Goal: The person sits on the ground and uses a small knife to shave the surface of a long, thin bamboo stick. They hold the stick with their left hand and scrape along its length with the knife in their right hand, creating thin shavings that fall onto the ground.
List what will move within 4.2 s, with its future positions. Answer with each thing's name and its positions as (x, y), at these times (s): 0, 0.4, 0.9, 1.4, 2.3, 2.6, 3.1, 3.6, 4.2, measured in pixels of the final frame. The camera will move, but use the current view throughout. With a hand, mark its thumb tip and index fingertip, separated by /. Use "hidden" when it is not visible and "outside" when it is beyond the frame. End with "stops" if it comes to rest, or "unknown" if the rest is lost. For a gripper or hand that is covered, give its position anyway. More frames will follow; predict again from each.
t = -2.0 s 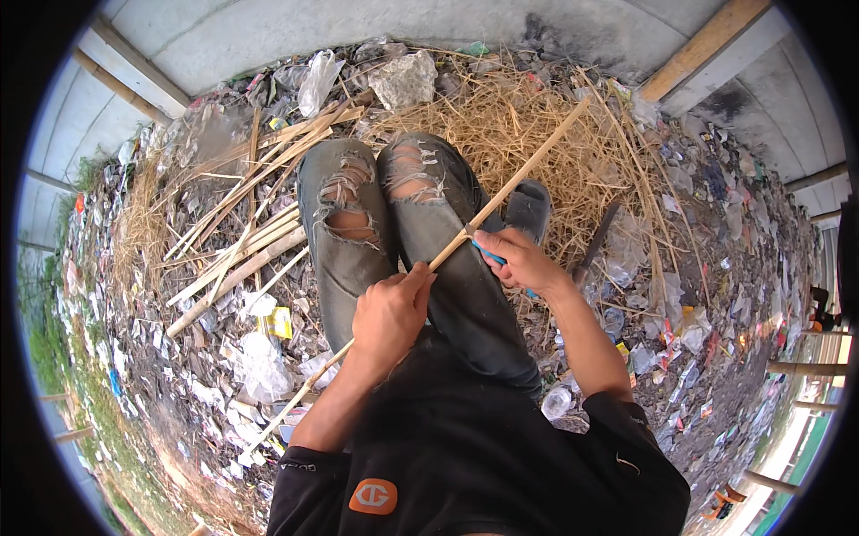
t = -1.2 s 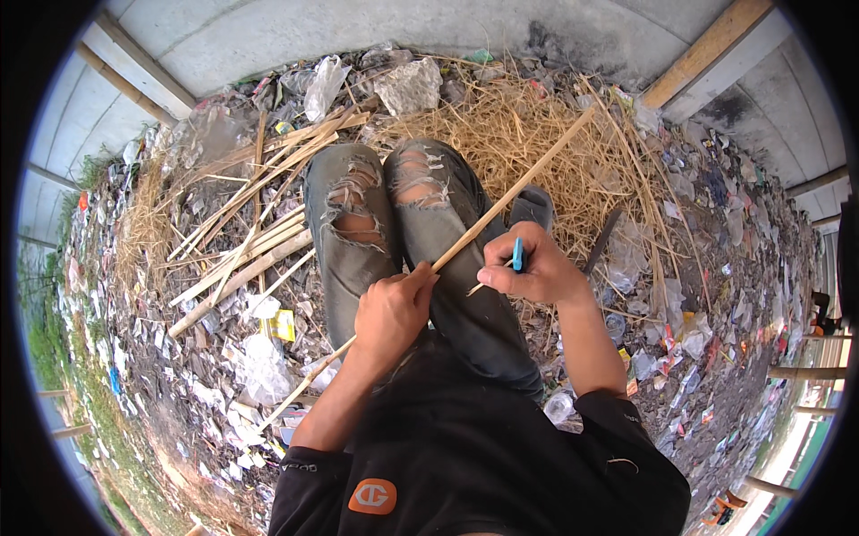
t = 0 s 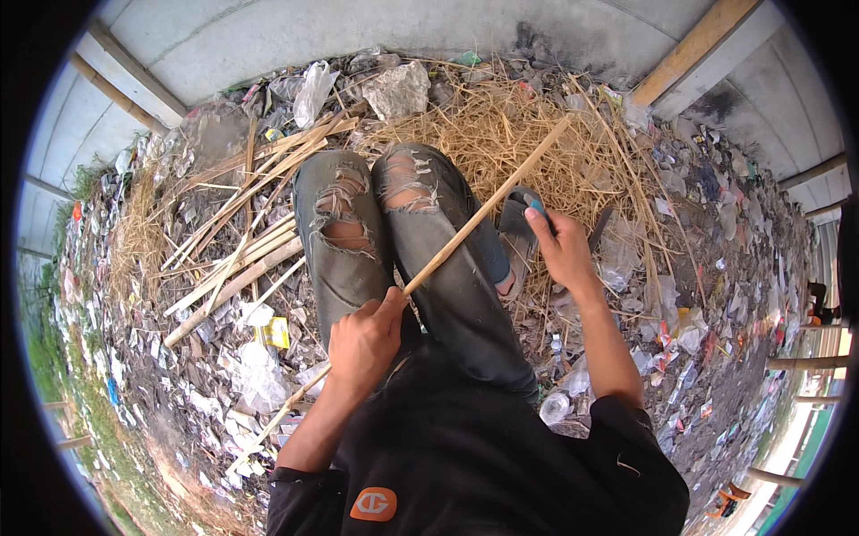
long thin bamboo stick: (407, 291) (409, 286) (396, 298) (418, 277) (400, 293) (387, 304) (387, 292) (386, 284) (372, 288)
small blue utility knife: (540, 214) (484, 239) (616, 184) (474, 245) (527, 192) (549, 171) (560, 175) (573, 188) (573, 177)
left hand: (400, 307)/(398, 293) (411, 296)/(406, 280) (374, 329)/(372, 316) (414, 291)/(410, 277) (375, 328)/(372, 311) (358, 342)/(357, 324) (352, 329)/(349, 317) (340, 326)/(337, 314) (313, 326)/(316, 310)
right hand: (529, 213)/(539, 234) (468, 237)/(494, 252) (602, 174)/(604, 201) (467, 238)/(489, 256) (516, 188)/(531, 210) (536, 166)/(550, 187) (543, 176)/(566, 186) (544, 195)/(557, 180) (544, 185)/(546, 182)

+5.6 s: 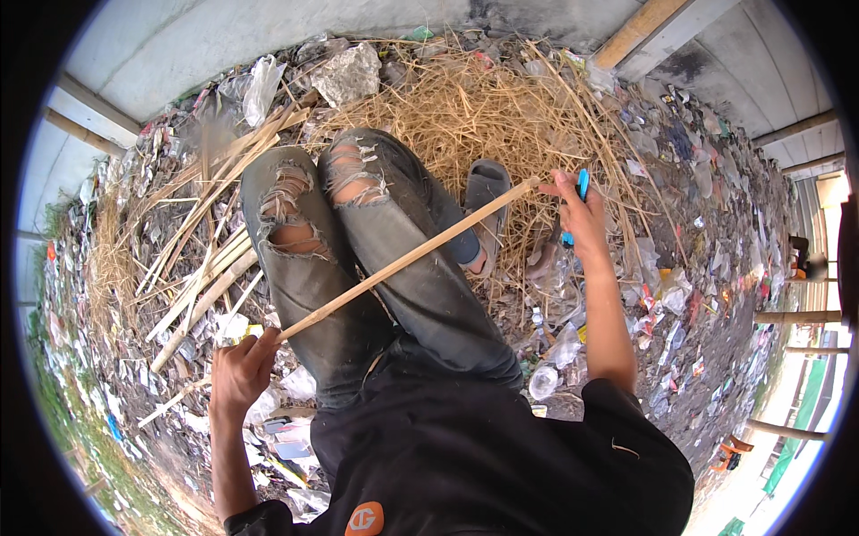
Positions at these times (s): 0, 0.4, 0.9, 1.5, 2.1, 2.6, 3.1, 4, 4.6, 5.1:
long thin bamboo stick: (342, 299) (339, 301) (325, 299) (388, 277) (371, 301) (335, 329) (331, 326) (320, 322) (322, 315) (332, 308)
small blue utility knife: (578, 198) (545, 182) (538, 189) (448, 249) (449, 225) (506, 175) (480, 222) (520, 179) (537, 159) (512, 188)
left hand: (273, 345)/(272, 329) (278, 348)/(277, 338) (281, 328)/(273, 324) (388, 286)/(372, 294) (366, 319)/(350, 326) (298, 382)/(290, 384) (294, 374)/(288, 378) (285, 363)/(278, 364) (279, 360)/(273, 360) (291, 349)/(284, 349)
right hand: (559, 174)/(552, 175) (519, 166)/(511, 170) (528, 168)/(517, 176) (435, 251)/(451, 252) (427, 232)/(438, 233) (506, 164)/(513, 176) (471, 223)/(481, 220) (503, 180)/(518, 182) (513, 144)/(508, 151) (481, 167)/(505, 170)

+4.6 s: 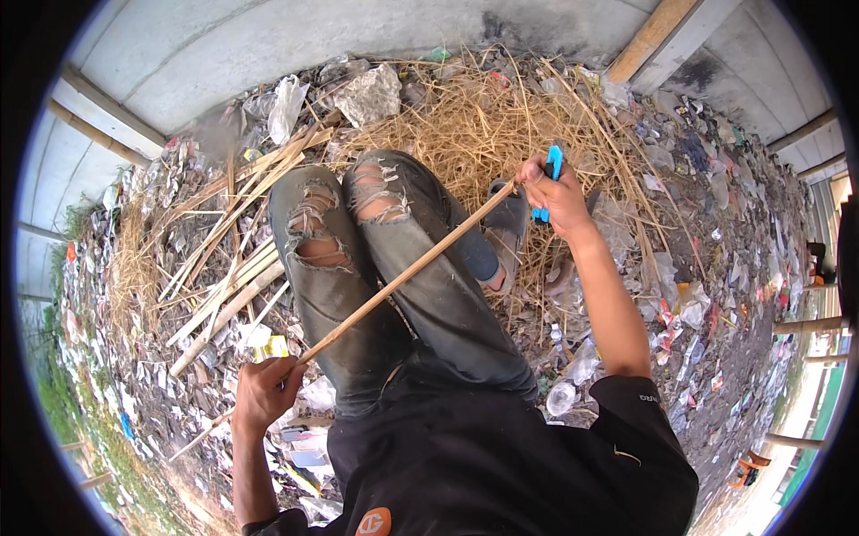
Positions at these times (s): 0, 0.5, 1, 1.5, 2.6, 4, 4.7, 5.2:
long thin bamboo stick: (344, 326) (353, 320) (362, 319) (360, 322) (355, 324) (390, 315) (385, 303) (386, 302)
small blue utility knife: (549, 177) (527, 206) (479, 238) (525, 204) (530, 198) (551, 217) (523, 188) (529, 196)
left hand: (300, 369)/(295, 368) (312, 358)/(306, 358) (325, 358)/(319, 356) (324, 360)/(317, 357) (322, 360)/(314, 356) (356, 355)/(347, 351) (351, 340)/(345, 337) (349, 340)/(342, 338)
right hand: (526, 163)/(522, 170) (496, 186)/(520, 188) (451, 241)/(481, 223) (516, 205)/(512, 211) (521, 177)/(519, 197) (540, 201)/(546, 218) (516, 177)/(520, 196) (521, 184)/(518, 206)

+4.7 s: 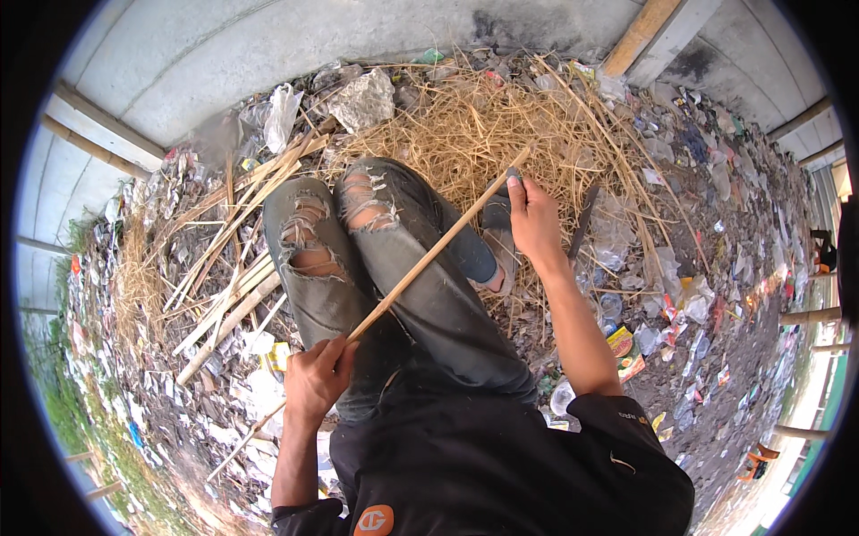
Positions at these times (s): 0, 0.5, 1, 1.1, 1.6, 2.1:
long thin bamboo stick: (381, 308) (383, 307) (382, 305) (384, 306) (387, 305) (395, 292)
small blue utility knife: (518, 189) (523, 196) (516, 197) (521, 189) (485, 219) (497, 214)
left hand: (349, 346)/(343, 343) (346, 346)/(340, 344) (359, 341)/(352, 338) (361, 339)/(354, 336) (373, 328)/(365, 327) (390, 309)/(381, 312)
right hand: (510, 178)/(515, 197) (515, 185)/(514, 207) (506, 189)/(511, 211) (510, 181)/(515, 202) (478, 210)/(483, 231) (489, 207)/(493, 228)

